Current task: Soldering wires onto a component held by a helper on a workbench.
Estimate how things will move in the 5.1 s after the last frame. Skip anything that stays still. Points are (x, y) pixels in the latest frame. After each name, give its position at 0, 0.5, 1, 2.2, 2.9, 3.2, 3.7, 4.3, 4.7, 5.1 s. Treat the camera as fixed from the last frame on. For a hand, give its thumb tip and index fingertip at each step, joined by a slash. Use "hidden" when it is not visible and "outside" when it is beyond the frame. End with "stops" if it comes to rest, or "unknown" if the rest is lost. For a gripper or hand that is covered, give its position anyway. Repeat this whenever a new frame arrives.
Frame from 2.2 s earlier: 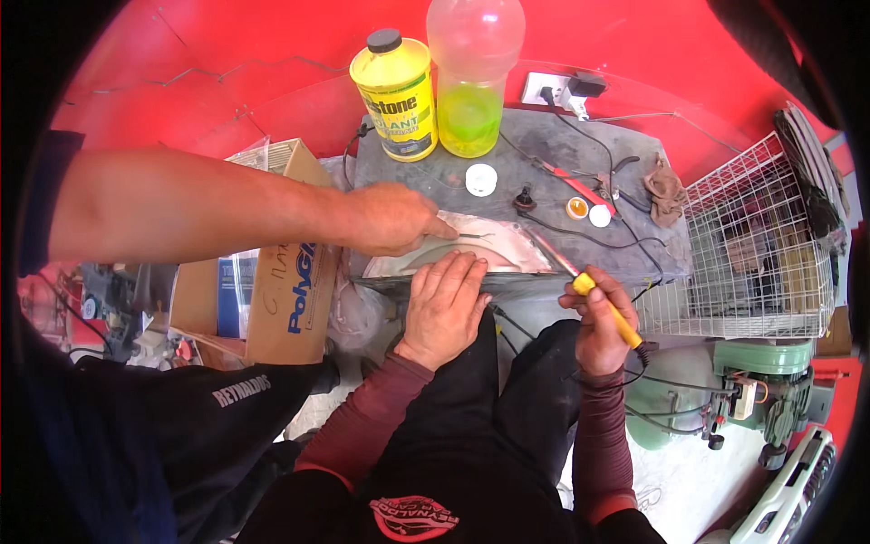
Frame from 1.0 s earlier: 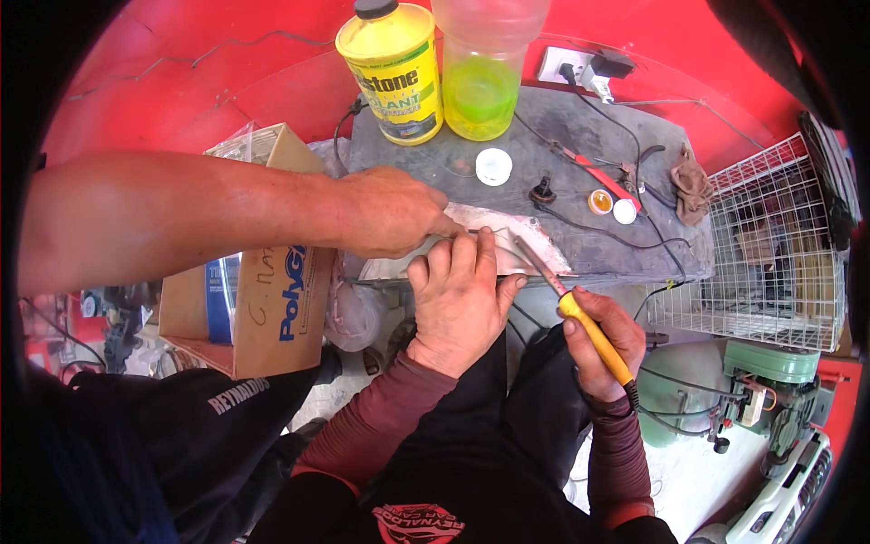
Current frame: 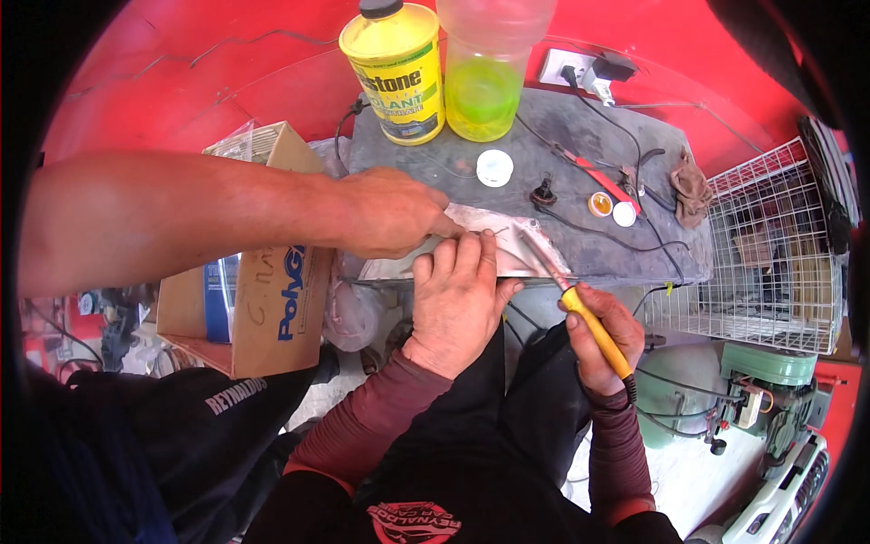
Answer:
yellow-handled soldering iron: (572, 299) (563, 303) (583, 293) (572, 294) (575, 292) (666, 281) (656, 245) (691, 251) (583, 296) (578, 290)
right hand: (570, 320)/(578, 291) (568, 320)/(572, 291) (580, 311)/(586, 286) (571, 313)/(578, 285) (573, 313)/(579, 285) (669, 293)/(674, 269) (666, 242)/(659, 236) (719, 246)/(694, 247) (585, 315)/(590, 284) (582, 307)/(583, 279)

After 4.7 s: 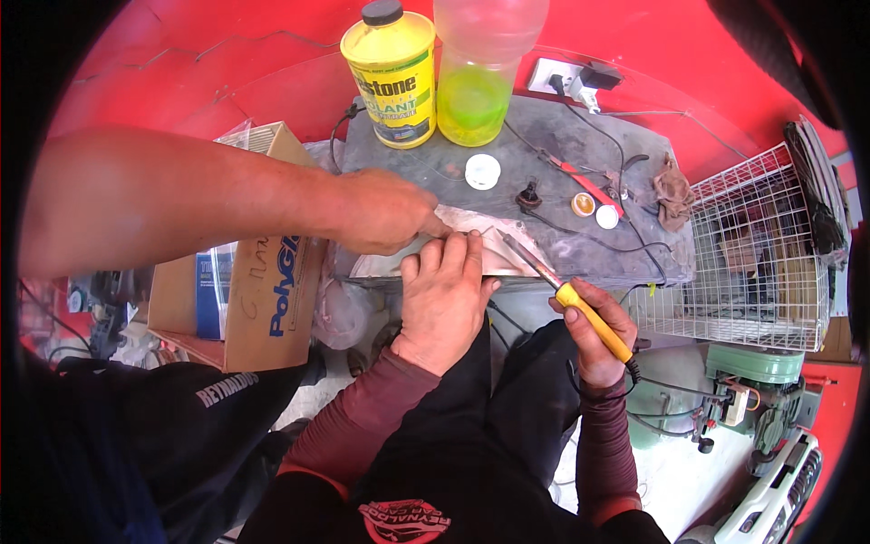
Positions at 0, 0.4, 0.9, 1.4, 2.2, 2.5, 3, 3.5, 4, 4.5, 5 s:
yellow-handled soldering iron: (567, 295) (562, 289) (561, 289) (563, 290) (566, 287) (566, 308) (642, 273) (643, 227) (646, 216) (684, 248) (575, 290)
right hand: (569, 313)/(573, 283) (565, 305)/(566, 278) (564, 306)/(566, 279) (566, 305)/(569, 280) (565, 305)/(566, 282) (566, 324)/(573, 297) (649, 282)/(648, 267) (655, 219)/(644, 227) (660, 205)/(652, 219) (701, 251)/(687, 240) (596, 298)/(584, 279)

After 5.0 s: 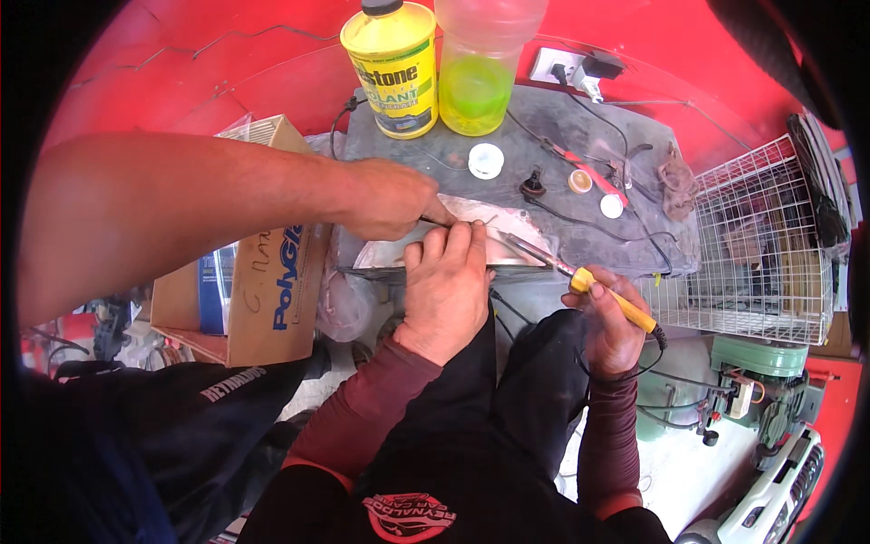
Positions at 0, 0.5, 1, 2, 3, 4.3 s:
yellow-handled soldering iron: (582, 280) (585, 289) (562, 294) (589, 284) (567, 290) (642, 300)
right hand: (602, 288)/(591, 268) (595, 303)/(593, 280) (564, 313)/(572, 286) (594, 296)/(593, 273) (574, 308)/(578, 282) (650, 318)/(652, 290)

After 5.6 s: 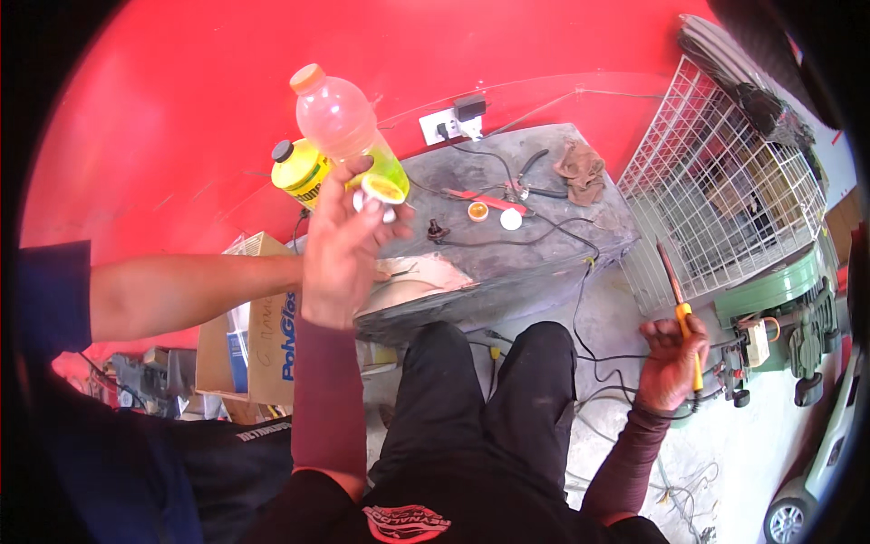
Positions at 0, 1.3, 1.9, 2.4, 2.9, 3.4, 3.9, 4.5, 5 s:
yellow-handled soldering iron: (684, 313) (556, 305) (596, 256) (581, 258) (566, 272) (564, 271) (554, 272) (549, 260) (643, 354)
white solder spool with yellow label: (379, 196) (445, 348) (481, 365) (490, 369) (485, 373) (493, 380) (501, 372) (497, 379) (475, 354)
left hand: (390, 207)/(384, 182) (429, 355)/(459, 329) (485, 338)/(504, 332) (500, 344)/(518, 322) (487, 336)/(504, 318) (506, 348)/(518, 328) (515, 347)/(519, 337) (512, 357)/(524, 328) (487, 332)/(496, 290)
right hand: (704, 342)/(690, 313) (532, 333)/(551, 322) (575, 289)/(584, 275) (559, 295)/(568, 284) (551, 309)/(560, 298) (549, 308)/(558, 298) (541, 312)/(548, 300) (538, 304)/(539, 290) (702, 366)/(652, 343)

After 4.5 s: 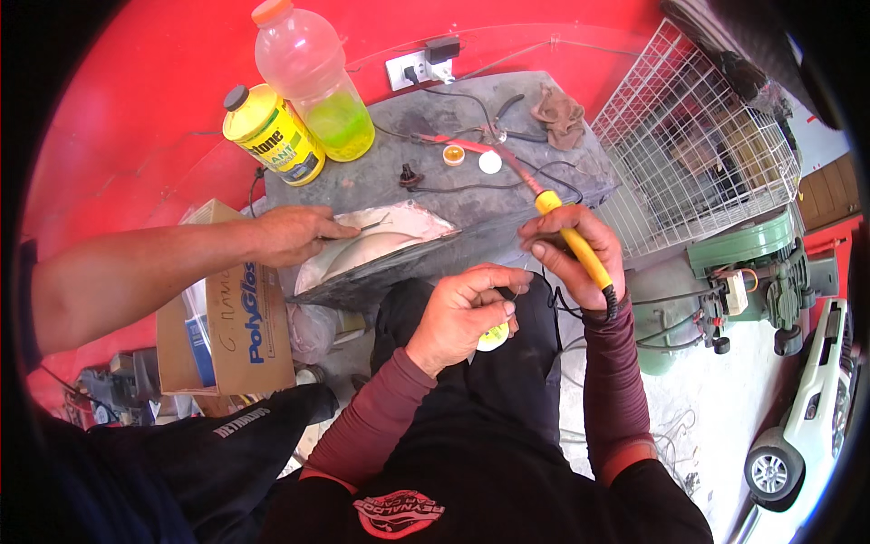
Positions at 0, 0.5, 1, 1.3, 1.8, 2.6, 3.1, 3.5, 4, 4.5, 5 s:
yellow-handled soldering iron: (549, 204) (645, 303) (584, 290) (654, 254) (659, 267) (684, 270) (625, 250) (524, 224) (536, 239) (513, 247) (557, 178)
white solder spool with yellow label: (492, 335) (466, 309) (458, 309) (447, 259) (434, 201) (417, 128) stops
short piece of solder wire: hidden hidden hidden hidden hidden hidden (393, 254) (470, 252) (493, 268) (476, 277) (384, 233)
left hand: (511, 310)/(523, 277) (483, 283)/(489, 238) (476, 286)/(484, 239) (460, 237)/(460, 182) (416, 109)/(412, 71) (413, 109)/(413, 85) (384, 260)/(380, 244) (458, 258)/(415, 209) (480, 265)/(446, 216) (471, 291)/(465, 267) (381, 239)/(375, 232)
right hand: (538, 251)/(540, 236) (704, 315)/(656, 291) (641, 295)/(587, 287) (675, 286)/(654, 251) (682, 302)/(661, 270) (700, 309)/(690, 270) (669, 262)/(633, 227) (491, 282)/(512, 245) (506, 277)/(525, 260) (487, 283)/(512, 268) (603, 173)/(561, 158)

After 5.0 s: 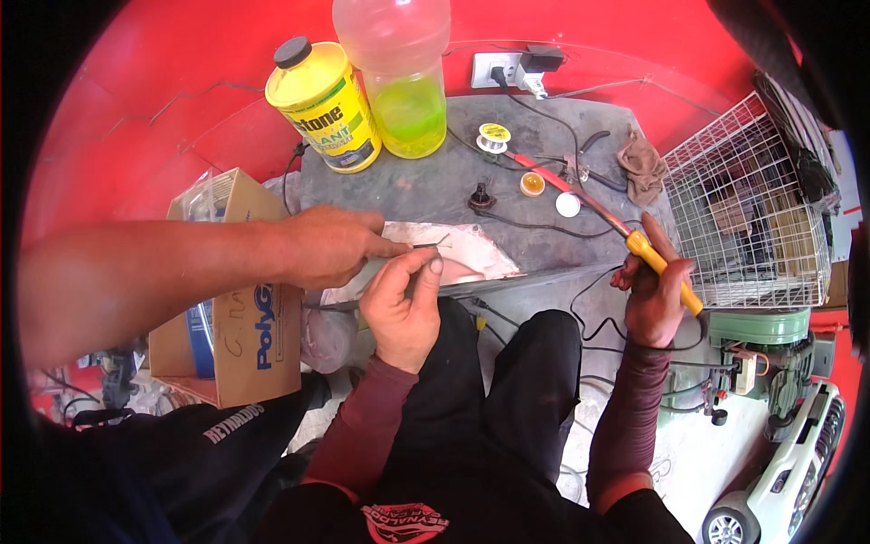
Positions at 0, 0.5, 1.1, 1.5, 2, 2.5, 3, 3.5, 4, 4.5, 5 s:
yellow-handled soldering iron: (638, 243) (603, 193) (622, 208) (621, 199) (546, 260) (541, 259) (540, 256) stops
short piece of solder wire: (440, 257) (440, 245) (434, 243) (433, 245) (436, 238) (442, 236) (438, 233) hidden hidden hidden hidden
left hand: (435, 263)/(429, 253) (431, 253)/(424, 245) (427, 250)/(419, 243) (427, 253)/(420, 241) (429, 248)/(424, 235) (434, 241)/(428, 234) stops
right hand: (688, 257)/(643, 220) (613, 167)/(595, 186) (646, 186)/(621, 196) (638, 179)/(620, 188) (556, 262)/(546, 246) (549, 261)/(541, 245) (548, 255)/(540, 242) stops

